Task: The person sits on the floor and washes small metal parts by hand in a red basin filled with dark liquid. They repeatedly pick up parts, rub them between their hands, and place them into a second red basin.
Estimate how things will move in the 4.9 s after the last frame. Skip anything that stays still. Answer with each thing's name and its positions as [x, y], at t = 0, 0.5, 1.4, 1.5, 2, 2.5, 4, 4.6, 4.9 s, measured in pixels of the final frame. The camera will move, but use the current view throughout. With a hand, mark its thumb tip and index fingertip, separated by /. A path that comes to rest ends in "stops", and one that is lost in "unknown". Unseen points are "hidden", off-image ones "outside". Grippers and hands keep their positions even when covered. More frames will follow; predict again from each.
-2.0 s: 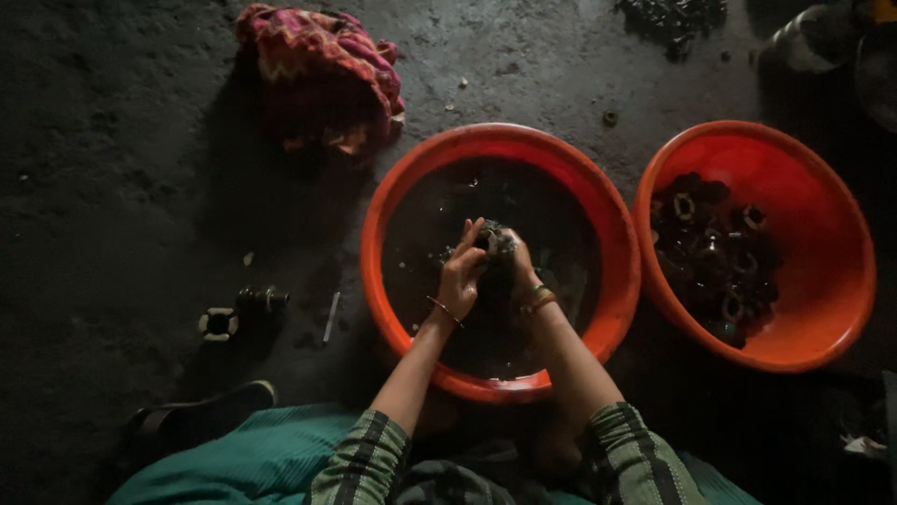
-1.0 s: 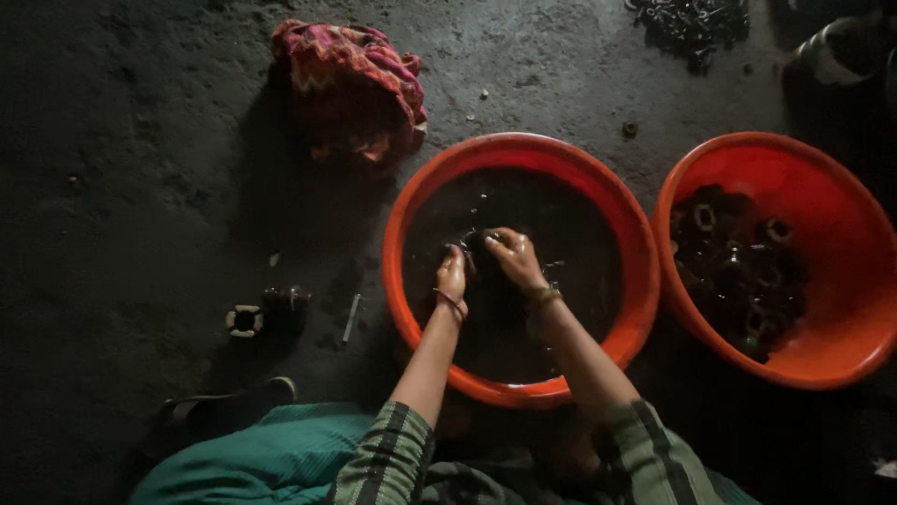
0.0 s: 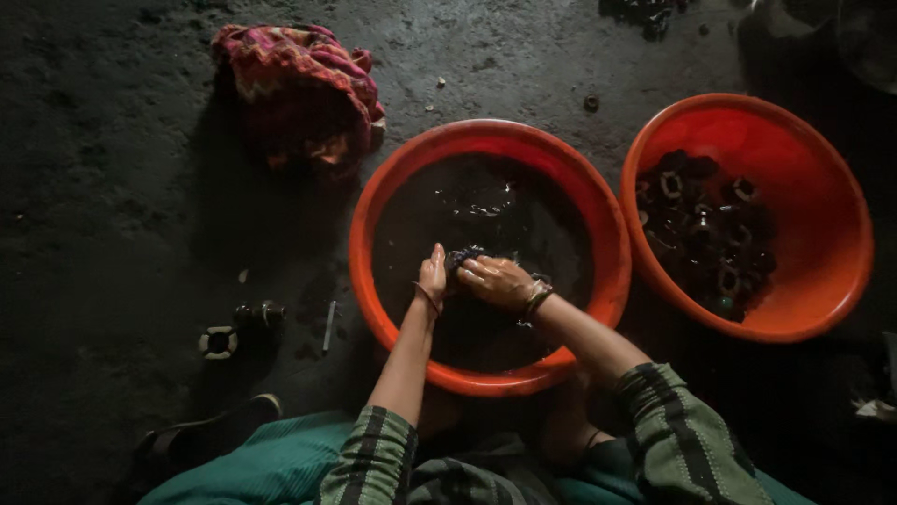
dark wet washing rag: [468, 258] [470, 248] [488, 255] [486, 261] hidden hidden [482, 248] [480, 250] [473, 266]
flanged round metal part: [453, 264] [438, 259] [472, 193] [462, 206] [603, 212] hidden hidden hidden hidden
flanged round metal part: hidden hidden hidden hidden hidden hidden [432, 263] [462, 258] [452, 263]
left hand: [433, 239]/[457, 242] [420, 245]/[441, 247] [480, 199]/[469, 182] [474, 211]/[462, 203] [606, 192]/[609, 197] [596, 166]/[600, 158] [420, 244]/[424, 243] [459, 236]/[453, 250] [438, 240]/[448, 246]
right hand: [467, 281]/[459, 265] [483, 270]/[469, 260] [489, 287]/[497, 273] [486, 276]/[492, 276] [486, 288]/[491, 273] [486, 278]/[485, 274] [500, 265]/[489, 249] [495, 244]/[484, 255] [490, 244]/[476, 252]

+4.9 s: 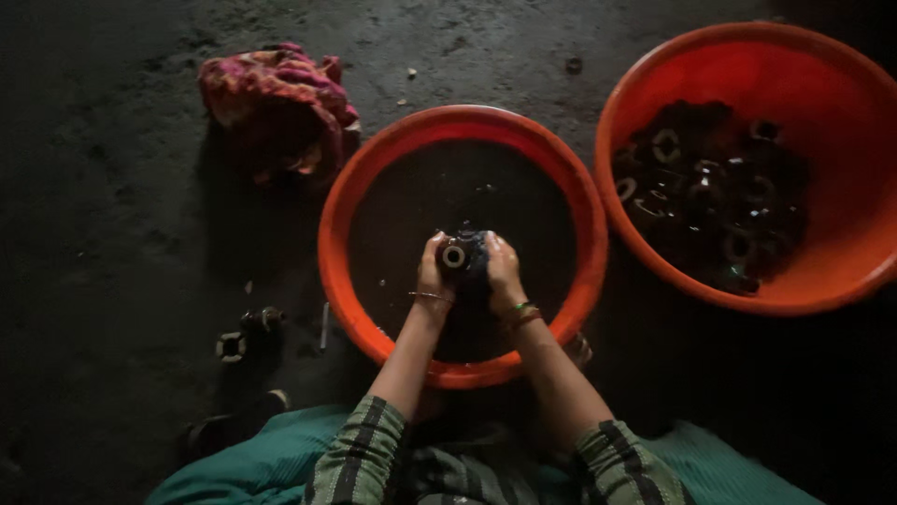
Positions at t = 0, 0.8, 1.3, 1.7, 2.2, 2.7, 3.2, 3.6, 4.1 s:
dark wet washing rag: [476, 255] [459, 232] [457, 232] [476, 243] [458, 235] [439, 226] [459, 241] [457, 252] [454, 244]
flanged round metal part: [454, 255] [453, 236] [463, 230] [463, 247] [457, 247] [456, 233] [458, 237] [461, 251] [456, 245]
left hand: [438, 234]/[447, 238] [463, 238]/[450, 227] [466, 231]/[474, 233] [447, 228]/[455, 225] [434, 224]/[454, 228] [454, 227]/[467, 227] [453, 237]/[458, 225] [454, 234]/[458, 239] [447, 228]/[453, 240]
right hand: [490, 230]/[478, 240] [459, 230]/[455, 222] [464, 239]/[468, 239] [495, 219]/[489, 228] [474, 248]/[486, 217] [446, 234]/[441, 232] [468, 245]/[471, 246] [462, 250]/[468, 255] [463, 237]/[469, 243]

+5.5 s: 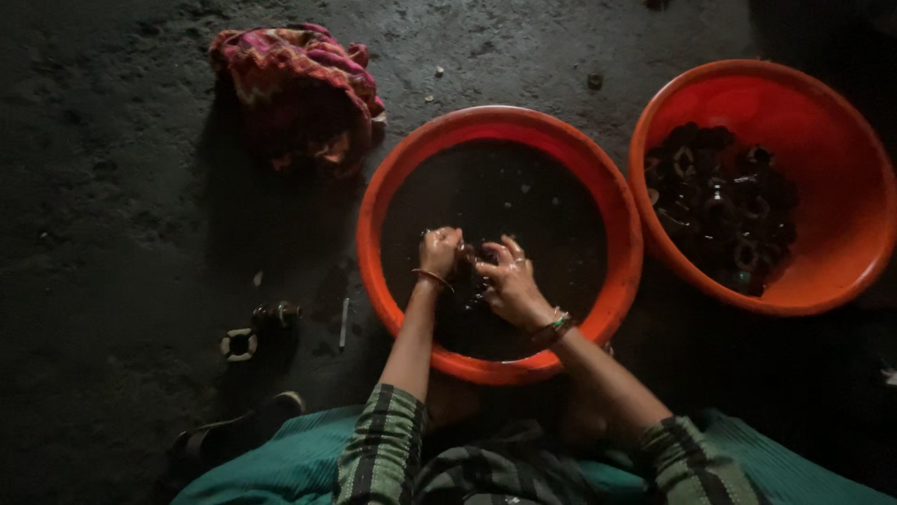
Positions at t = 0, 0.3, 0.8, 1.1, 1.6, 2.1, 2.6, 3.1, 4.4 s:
flanged round metal part: [464, 254] [463, 234] [455, 239] [453, 230] [465, 244] [471, 244] [479, 255] [450, 237] [467, 246]
left hand: [458, 229]/[461, 243] [447, 225]/[455, 216] [429, 219]/[445, 218] [427, 221]/[433, 219] [463, 254]/[454, 242] [476, 246]/[473, 223] [482, 268]/[489, 244] [451, 251]/[449, 224] [458, 237]/[464, 242]
right hand: [491, 292]/[474, 270] [462, 283]/[466, 242] [501, 259]/[479, 232] [513, 234]/[498, 229] [491, 231]/[484, 222] [475, 264]/[463, 250] [518, 251]/[499, 239] [520, 240]/[514, 226] [480, 256]/[475, 240]

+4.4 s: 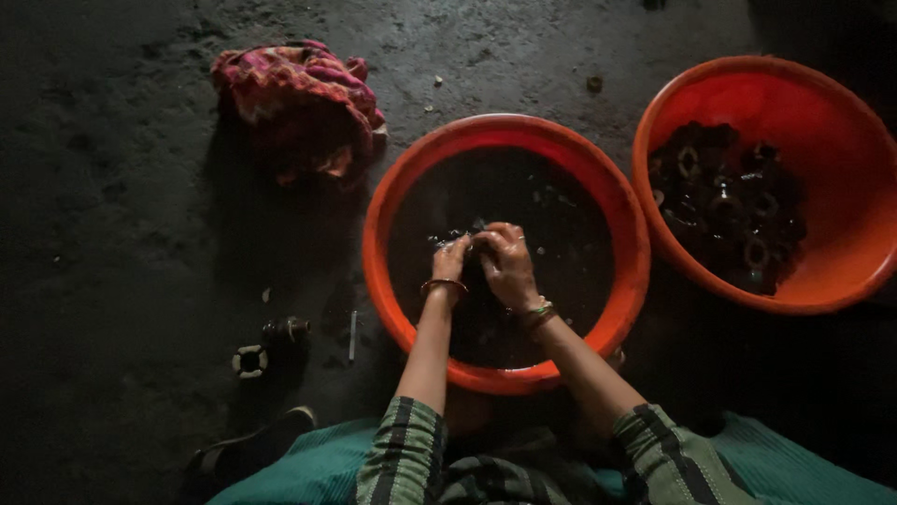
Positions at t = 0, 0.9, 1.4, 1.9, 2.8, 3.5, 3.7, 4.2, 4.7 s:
dark wet washing rag: hidden [490, 263] [504, 257] [504, 256] [504, 256] [490, 266] [497, 275] [541, 201] [531, 224]
flanged round metal part: [475, 248] [462, 207] [458, 192] [580, 185] hidden hidden hidden hidden hidden
left hand: [466, 240]/[472, 244] [460, 218]/[461, 208] [480, 209]/[465, 190] [585, 175]/[586, 176] [471, 197]/[464, 177] [462, 296]/[450, 270] [464, 305]/[449, 286] [482, 324]/[460, 287] [516, 330]/[537, 298]
right hand: [488, 258]/[483, 242] [506, 248]/[502, 245] [504, 259]/[503, 255] [506, 260]/[509, 244] [505, 259]/[503, 254] [494, 263]/[495, 256] [507, 254]/[503, 248] [558, 151]/[551, 139] [536, 201]/[537, 188]

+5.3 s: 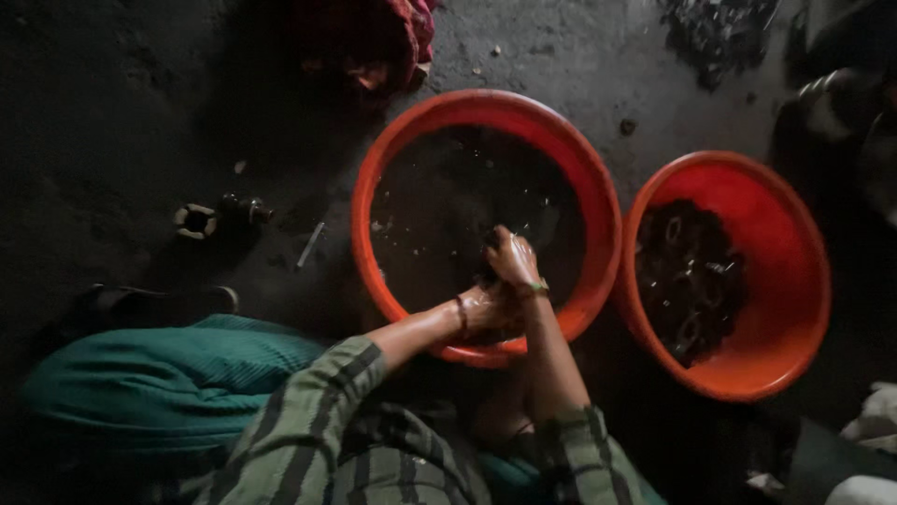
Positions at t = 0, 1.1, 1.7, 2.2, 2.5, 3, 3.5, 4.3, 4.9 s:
dark wet washing rag: [489, 245] [501, 252] [495, 239] [516, 242] hidden hidden hidden [510, 250] hidden
flanged round metal part: hidden [484, 258] [485, 237] [467, 229] [475, 229] [500, 246] [523, 258] [541, 185] [632, 249]
left hand: [504, 320]/[519, 308] [487, 237]/[485, 242] [481, 215]/[498, 231] [456, 211]/[462, 214] [473, 232]/[473, 239] [487, 266]/[508, 252] [506, 268]/[533, 261] [523, 193]/[527, 183] [642, 234]/[637, 242]
right hand: [491, 247]/[497, 237] [482, 273]/[480, 255] [490, 262]/[486, 243] [555, 218]/[573, 211] [531, 228]/[545, 218] [511, 243]/[516, 229] [535, 244]/[513, 252] [529, 248]/[514, 260] [494, 260]/[497, 255]

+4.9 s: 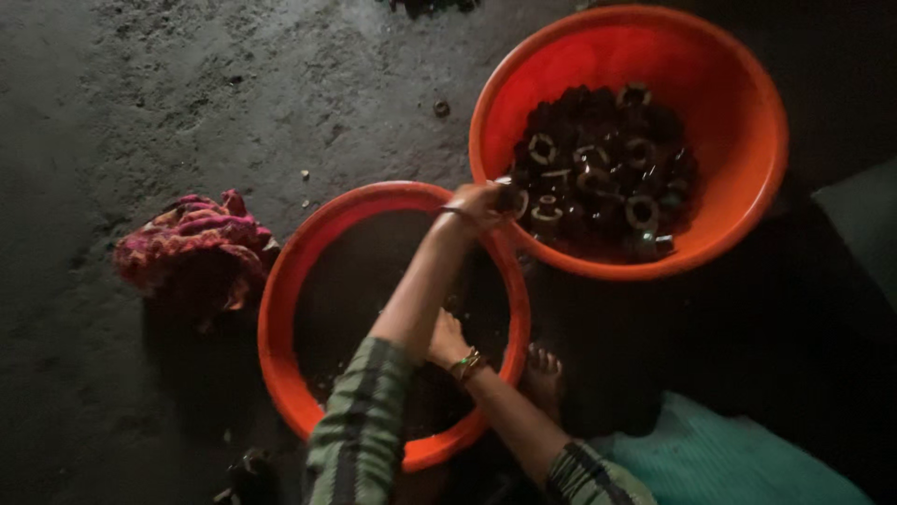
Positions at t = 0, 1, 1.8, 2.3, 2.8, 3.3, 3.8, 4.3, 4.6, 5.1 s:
dark wet washing rag: hidden hidden [396, 334] [386, 336] [375, 321] [390, 322] [432, 274] [457, 288] [355, 322] [389, 312]
flanged round metal part: [509, 199] [519, 129] [519, 129] [519, 129] hidden hidden hidden hidden hidden hidden
flanged round metal part: hidden hidden hidden hidden [380, 324] [378, 328] [378, 325] [401, 323] [404, 320] [390, 313]
left hand: [502, 182]/[509, 189] [465, 271]/[456, 249] [477, 309]/[481, 268] [481, 286]/[461, 273] [355, 304]/[371, 314] [370, 321]/[375, 320] [344, 326]/[365, 298] [368, 307]/[393, 308] [386, 308]/[401, 304] [375, 304]/[386, 310]
right hand: [411, 323]/[417, 313] [408, 336]/[420, 331] [389, 343]/[404, 330] [384, 342]/[387, 320] [372, 320]/[370, 312] [387, 302]/[387, 319] [419, 264]/[433, 259] [453, 261]/[457, 251] [365, 336]/[355, 335] [389, 312]/[388, 306]

